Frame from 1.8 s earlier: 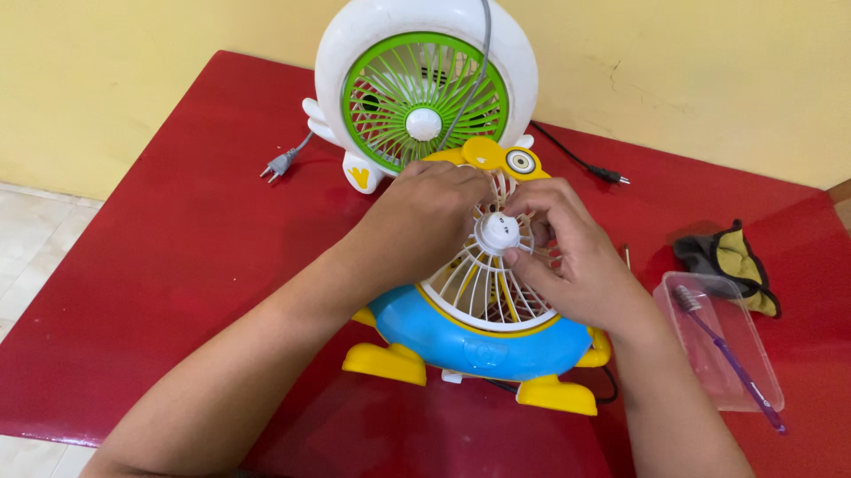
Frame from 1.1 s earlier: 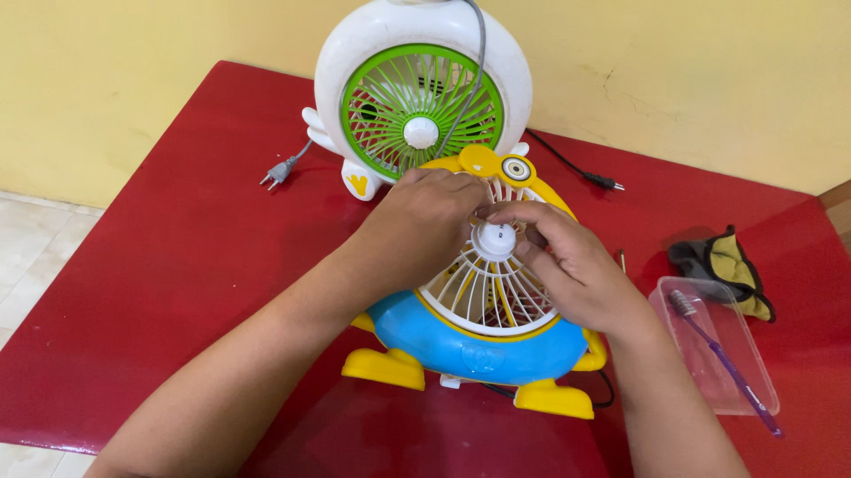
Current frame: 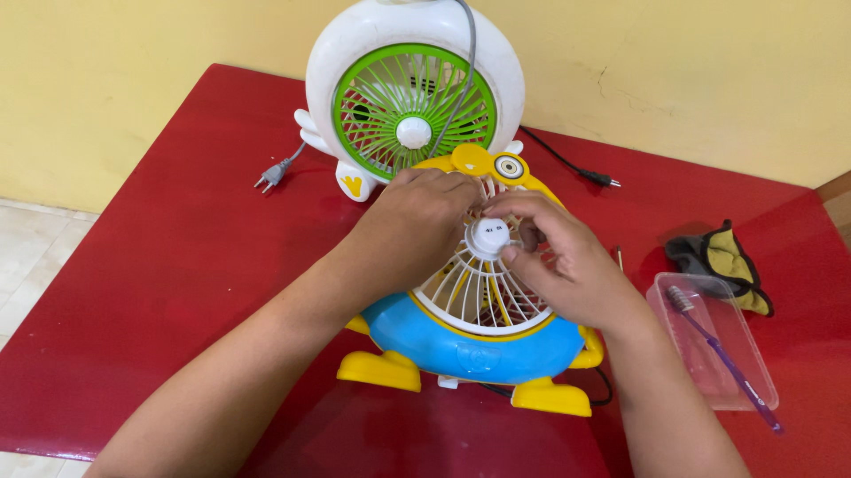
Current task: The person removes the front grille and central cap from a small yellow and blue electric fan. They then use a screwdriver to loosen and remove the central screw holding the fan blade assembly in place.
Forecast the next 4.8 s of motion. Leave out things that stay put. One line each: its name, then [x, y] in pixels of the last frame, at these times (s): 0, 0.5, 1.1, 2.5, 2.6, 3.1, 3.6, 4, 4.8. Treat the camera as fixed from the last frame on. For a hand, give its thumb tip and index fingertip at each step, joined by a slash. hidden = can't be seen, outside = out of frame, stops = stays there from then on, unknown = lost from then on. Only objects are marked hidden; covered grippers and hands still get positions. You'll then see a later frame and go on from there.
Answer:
small white fan cap: [491, 235] [492, 235] [502, 229] [671, 316] stops
round white fan grille: [488, 260] [488, 261] [487, 260] [502, 248] [500, 250] [484, 255] [493, 256] stops
yellow and blue fan: [472, 288] [472, 289] [472, 289] [492, 277] [490, 279] [479, 286] stops
left hand: [458, 220]/[473, 208] [457, 220]/[475, 206] [456, 222]/[474, 210] [498, 234]/[503, 201] [490, 228]/[498, 204] [468, 223]/[483, 196] [474, 234]/[469, 197] [470, 217]/[457, 205] [467, 210]/[452, 201]
right hand: [504, 251]/[492, 213] [497, 254]/[501, 202] [503, 250]/[500, 211] [675, 290]/[690, 261] [646, 272]/[653, 240] [491, 246]/[487, 233] [501, 245]/[505, 234] stops

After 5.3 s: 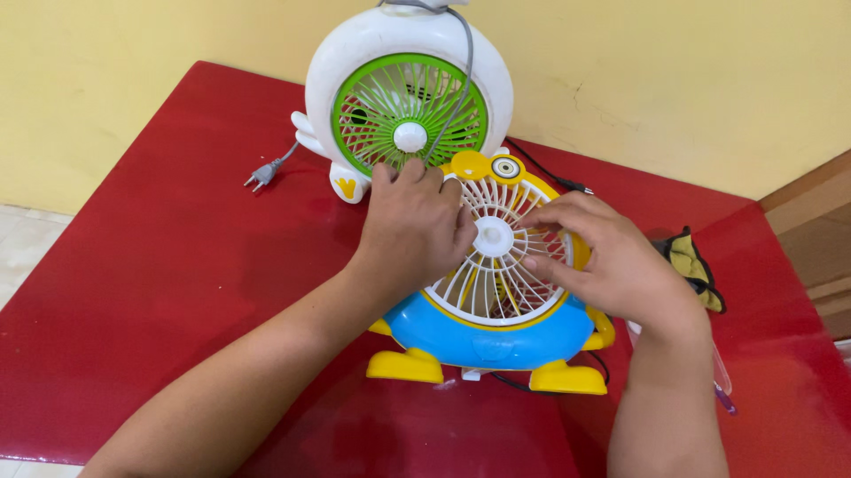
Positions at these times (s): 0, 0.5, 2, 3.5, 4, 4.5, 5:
round white fan grille: [493, 247] [499, 245] [646, 212] [596, 228] [589, 231] stops
red and black screwdriver: [635, 276] [635, 276] [635, 276] [635, 276] [635, 276] [679, 262] [843, 151]
yellow and blue fan: [487, 275] [485, 276] [513, 273] [495, 279] [493, 283] [480, 288] [484, 287]
left hand: [468, 211]/[448, 206] [474, 247]/[496, 232] [506, 216]/[525, 152] [486, 264]/[493, 234] [481, 269]/[483, 244] stops
right hand: [528, 269]/[525, 229] [553, 286]/[562, 248] [676, 275]/[669, 250] [605, 283]/[617, 276] [586, 280]/[614, 278] [640, 255]/[656, 255] [735, 170]/[756, 133]

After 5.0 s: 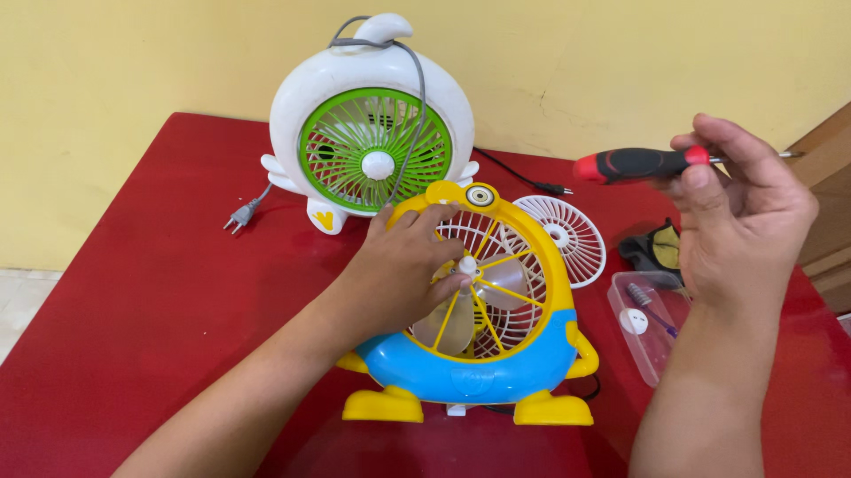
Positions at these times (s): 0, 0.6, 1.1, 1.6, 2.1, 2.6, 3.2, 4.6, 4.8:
red and black screwdriver: [672, 162] [700, 194] [553, 193] [534, 204] [534, 205] [517, 206] stops
right hand: [687, 160]/[704, 121] [674, 165]/[605, 195] [532, 203]/[520, 199] [526, 205]/[513, 209] [524, 210]/[514, 209] [489, 235]/[555, 135] [489, 219]/[542, 152] [507, 209]/[555, 146] [513, 206]/[554, 139]

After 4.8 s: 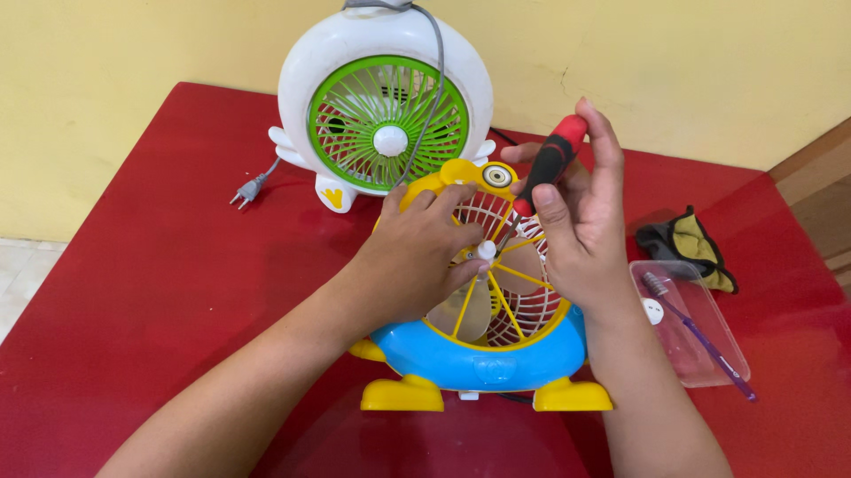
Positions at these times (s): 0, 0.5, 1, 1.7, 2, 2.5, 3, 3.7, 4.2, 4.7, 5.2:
red and black screwdriver: [537, 183] [541, 187] [544, 171] [544, 183] [540, 182] [538, 183] [531, 177] [528, 176] [520, 170] [520, 177] [528, 185]
left hand: [486, 266]/[477, 243] [487, 265]/[483, 232] [560, 195]/[543, 124] [564, 210]/[568, 147] [564, 207]/[596, 114] [565, 184]/[594, 132] [572, 191]/[575, 134] [567, 187]/[580, 137] [550, 172]/[549, 138] [554, 183]/[554, 138] [565, 197]/[579, 158]
right hand: [537, 186]/[583, 115] [554, 188]/[590, 126] [615, 180]/[582, 108] [534, 197]/[516, 173] [521, 214]/[516, 190] [515, 221]/[509, 186] [516, 221]/[516, 195] [512, 220]/[513, 194] [508, 224]/[506, 193] [508, 228]/[511, 198] [511, 226]/[520, 200]

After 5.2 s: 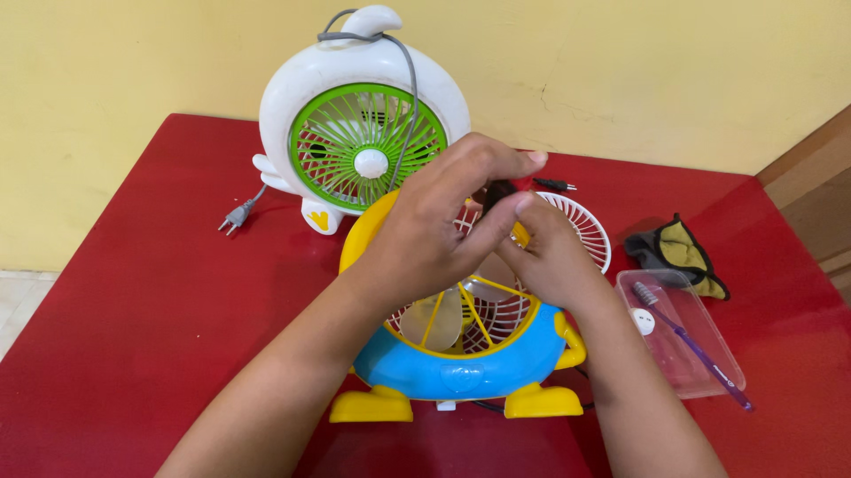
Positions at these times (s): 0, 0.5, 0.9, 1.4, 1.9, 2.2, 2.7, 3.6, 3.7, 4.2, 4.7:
red and black screwdriver: [497, 195] [501, 193] [489, 198] [501, 191] [477, 195] [478, 176] [483, 183] [478, 175] [478, 174] [475, 170] [502, 179]
left hand: [523, 206]/[531, 168] [495, 190]/[523, 159] [520, 201]/[525, 162] [500, 195]/[534, 159] [517, 198]/[505, 164] [501, 181]/[504, 154] [512, 191]/[516, 142] [500, 186]/[513, 145] [508, 191]/[517, 146] [491, 182]/[510, 143] [529, 203]/[532, 133]
right hand: [490, 236]/[497, 210] [484, 236]/[479, 204] [491, 235]/[497, 196] [485, 236]/[480, 204] [486, 233]/[492, 197] [485, 234]/[478, 202] [480, 234]/[478, 202] [483, 234]/[479, 202] stops

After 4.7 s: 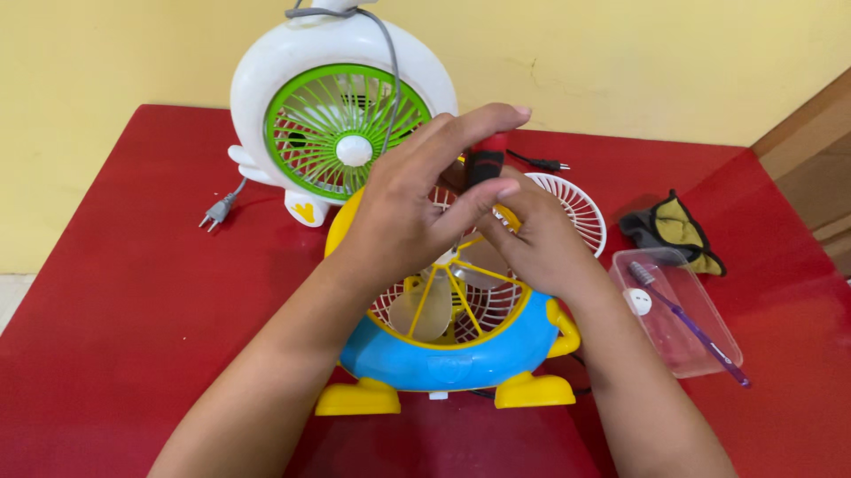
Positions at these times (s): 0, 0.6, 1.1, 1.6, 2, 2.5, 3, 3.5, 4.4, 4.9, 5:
red and black screwdriver: [484, 163] [483, 166] [446, 175] [452, 173] [442, 168] [464, 173] [459, 155] [471, 177] [461, 169] [463, 187] [458, 184]
left hand: [510, 187]/[509, 115] [471, 171]/[502, 130] [497, 174]/[461, 132] [472, 161]/[472, 142] [480, 164]/[461, 137] [492, 182]/[461, 147] [458, 165]/[481, 147] [499, 200]/[465, 139] [471, 183]/[486, 154] [509, 203]/[469, 152] [504, 200]/[459, 149]
right hand: [473, 220]/[469, 190] [474, 224]/[471, 196] [468, 222]/[460, 189] [469, 222]/[463, 195] [466, 221]/[458, 197] [470, 222]/[471, 192] [463, 220]/[463, 206] [471, 221]/[473, 199] [474, 225]/[469, 208] [474, 223]/[470, 197] [473, 223]/[472, 194]

